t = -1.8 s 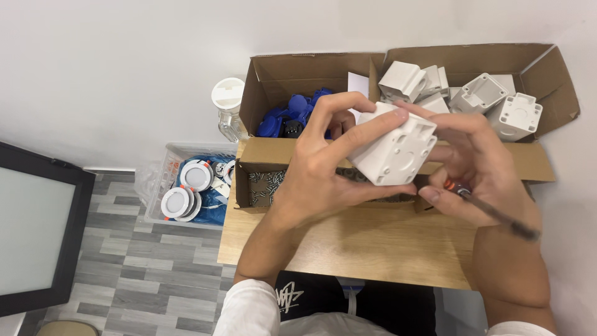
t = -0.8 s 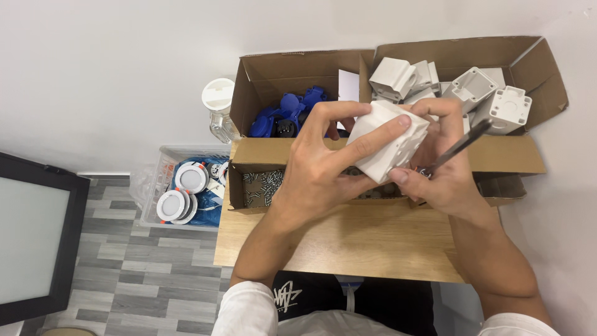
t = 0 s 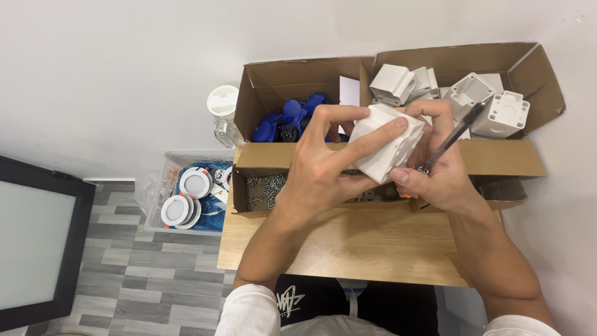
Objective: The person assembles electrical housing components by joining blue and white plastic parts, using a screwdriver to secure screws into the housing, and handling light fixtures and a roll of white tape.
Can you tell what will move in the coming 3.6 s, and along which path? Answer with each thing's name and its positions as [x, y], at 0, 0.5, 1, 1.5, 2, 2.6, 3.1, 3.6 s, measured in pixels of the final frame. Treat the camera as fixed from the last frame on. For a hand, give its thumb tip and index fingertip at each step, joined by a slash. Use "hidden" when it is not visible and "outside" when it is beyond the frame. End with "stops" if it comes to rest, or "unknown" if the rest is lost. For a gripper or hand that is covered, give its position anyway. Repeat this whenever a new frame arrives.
white plastic housing box: [386, 143] [389, 139] [373, 124] [369, 149] [373, 159] [378, 161] [372, 160] [392, 135]
orange-handled screwdriver: [438, 152] [445, 152] [468, 164] [487, 165] [455, 207] [440, 207] [539, 183] outside
left hand: [398, 156]/[397, 127] [402, 170]/[394, 118] [380, 158]/[359, 94] [379, 159]/[374, 116] [387, 164]/[382, 134] [391, 166]/[383, 126] [389, 184]/[370, 127] [400, 156]/[391, 114]
right hand: [394, 171]/[409, 123] [403, 156]/[417, 119] [414, 146]/[398, 142] [419, 148]/[428, 137] [398, 184]/[417, 151] [398, 178]/[420, 148] [477, 144]/[512, 96] [590, 111]/outside

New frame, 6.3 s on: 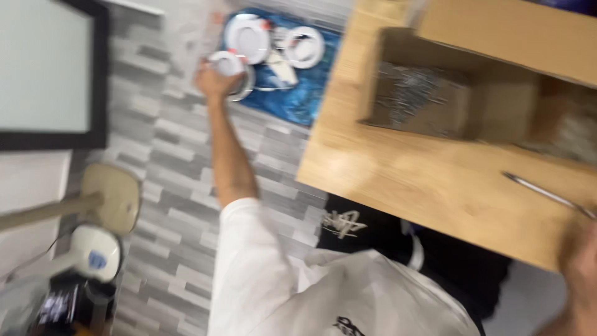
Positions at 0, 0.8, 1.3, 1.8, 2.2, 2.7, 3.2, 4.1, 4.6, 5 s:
orange-handled screwdriver: hidden [595, 227] [595, 227] [595, 227] [595, 227] [595, 227] [595, 227] [595, 227] outside outside
white downlight trim ring: [226, 72] [399, 234] [493, 275] [510, 245] [511, 234] [482, 207] [447, 199] stops
grey downlight body with LED board and orange clips: hidden [425, 244] [535, 303] [552, 280] [559, 269] [588, 263] [564, 252] [557, 270] [548, 256] [531, 244]
frosted white diffuser disc: [226, 70] hidden hidden hidden hidden [488, 210] [448, 200] stops
left hand: [248, 72]/[213, 58] [415, 291]/[402, 189] outside/[535, 256] [528, 316]/[560, 224] [554, 332]/[564, 211] [479, 232]/[517, 169] [424, 192]/[434, 157] [539, 285]/[582, 251] [518, 269]/[571, 234] [509, 259]/[548, 224]

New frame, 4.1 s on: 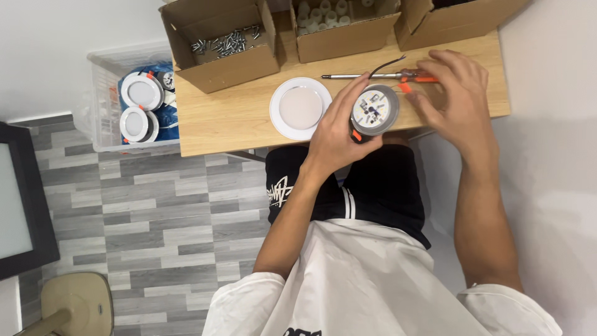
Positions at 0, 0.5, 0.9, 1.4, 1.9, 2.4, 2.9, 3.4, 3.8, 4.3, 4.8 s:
orange-handled screwdriver: [396, 76] [476, 78] [481, 122] [467, 114] [449, 113] [460, 115] [443, 111] [418, 121] [417, 120] [443, 103] [446, 99]
grey downlight body with LED board and orange clips: [374, 109] [371, 106] [363, 107] [361, 105] [363, 106] stops
left hand: [381, 132]/[367, 81] [369, 132]/[365, 78] [363, 130]/[356, 84] [361, 128]/[353, 85] [364, 125]/[355, 85] [363, 128]/[356, 85] stops
right hand: [413, 89]/[419, 70] [494, 83]/[526, 70] [541, 121]/[526, 115] [520, 107]/[508, 111] [489, 122]/[485, 99] [492, 114]/[482, 107] [472, 114]/[469, 102] [440, 136]/[431, 119] [435, 125]/[437, 117] [482, 106]/[477, 94] [489, 100]/[484, 88]

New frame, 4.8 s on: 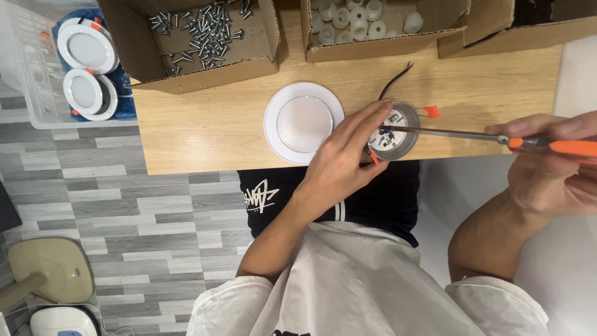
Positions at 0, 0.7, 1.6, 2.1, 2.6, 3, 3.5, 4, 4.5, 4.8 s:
orange-handled screwdriver: [504, 140] [525, 124] [474, 175] [452, 194] [448, 181] [449, 177] [463, 185] [450, 188] [429, 196] [420, 195]
grey downlight body with LED board and orange clips: [393, 131] [393, 131] [413, 183] [389, 192] [396, 171] [393, 166] [399, 173] [394, 171] [383, 201] [379, 197]
left hand: [384, 154]/[388, 109] [384, 153]/[390, 109] [418, 217]/[422, 164] [365, 207]/[363, 172] [365, 187]/[371, 153] [359, 177]/[369, 146] [363, 189]/[373, 164] [370, 189]/[379, 163] [384, 200]/[394, 183] [388, 202]/[395, 179]
right hand: [570, 164]/[559, 136] [595, 140]/[568, 124] [447, 163]/[439, 147] [432, 182]/[420, 170] [441, 159]/[430, 145] [435, 160]/[444, 146] [451, 187]/[433, 159] [422, 196]/[421, 163] [393, 194]/[397, 181] [389, 192]/[391, 183]

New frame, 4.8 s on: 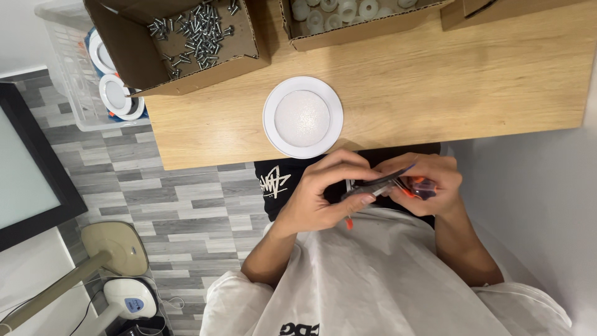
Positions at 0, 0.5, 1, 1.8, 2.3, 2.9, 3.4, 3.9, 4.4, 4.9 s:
orange-handled screwdriver: [415, 188] [390, 192] [389, 190] [416, 191] [420, 213] [427, 171] [476, 117] [470, 67] [456, 69] [456, 69]
white downlight trim ring: [302, 117] [302, 117] [302, 117] [302, 117] [302, 117] [302, 117] [302, 117] [306, 117] [323, 125] [377, 144]
grey downlight body with LED board and orange clips: [368, 191] [364, 193] [363, 193] [373, 209] [363, 214] [295, 183] hidden hidden hidden hidden
frosted white diffuser disc: [302, 118] [302, 118] [302, 118] [302, 118] [302, 118] [302, 118] [302, 118] [305, 118] [319, 128] [350, 150]
left hand: [374, 197]/[379, 175] [375, 190]/[382, 171] [364, 186]/[368, 172] [339, 195]/[339, 189] [344, 226]/[370, 185] [258, 203]/[302, 146] unknown
right hand: [384, 185]/[385, 176] [366, 191]/[372, 190] [366, 190]/[365, 186] [376, 206]/[376, 189] [379, 218]/[382, 197] [438, 179]/[426, 160] [415, 128]/[420, 113] [383, 95]/[388, 88] [396, 130]/[403, 104] [410, 151]/[368, 138]

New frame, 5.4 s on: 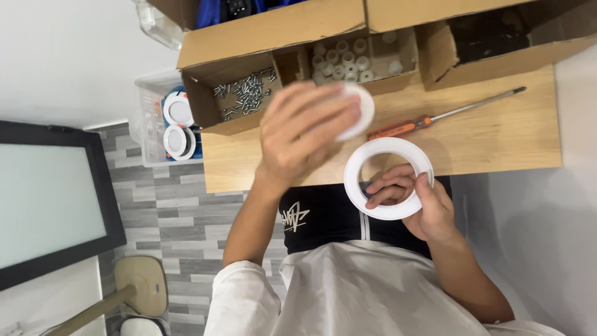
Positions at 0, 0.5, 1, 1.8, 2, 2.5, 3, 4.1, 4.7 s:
white downlight trim ring: [388, 178] [399, 177] [392, 171] [373, 181] [375, 158] [367, 178] [370, 185] hidden hidden
frosted white diffuser disc: [350, 111] [377, 62] [377, 62] [377, 62] [377, 62] [377, 62] [377, 62] [377, 62] hidden
left hand: [350, 134]/[362, 113] [378, 155]/[385, 113] [375, 186]/[375, 143] [343, 179]/[343, 189] [345, 187]/[338, 157] [338, 175]/[338, 183] [335, 181]/[331, 173] [276, 185]/[274, 180] [197, 170]/[193, 166]
right hand: [426, 176]/[385, 178] [436, 172]/[397, 175] [420, 167]/[402, 158] [383, 184]/[393, 169] [400, 172]/[400, 163] [391, 166]/[393, 162] [395, 175]/[396, 166] unknown

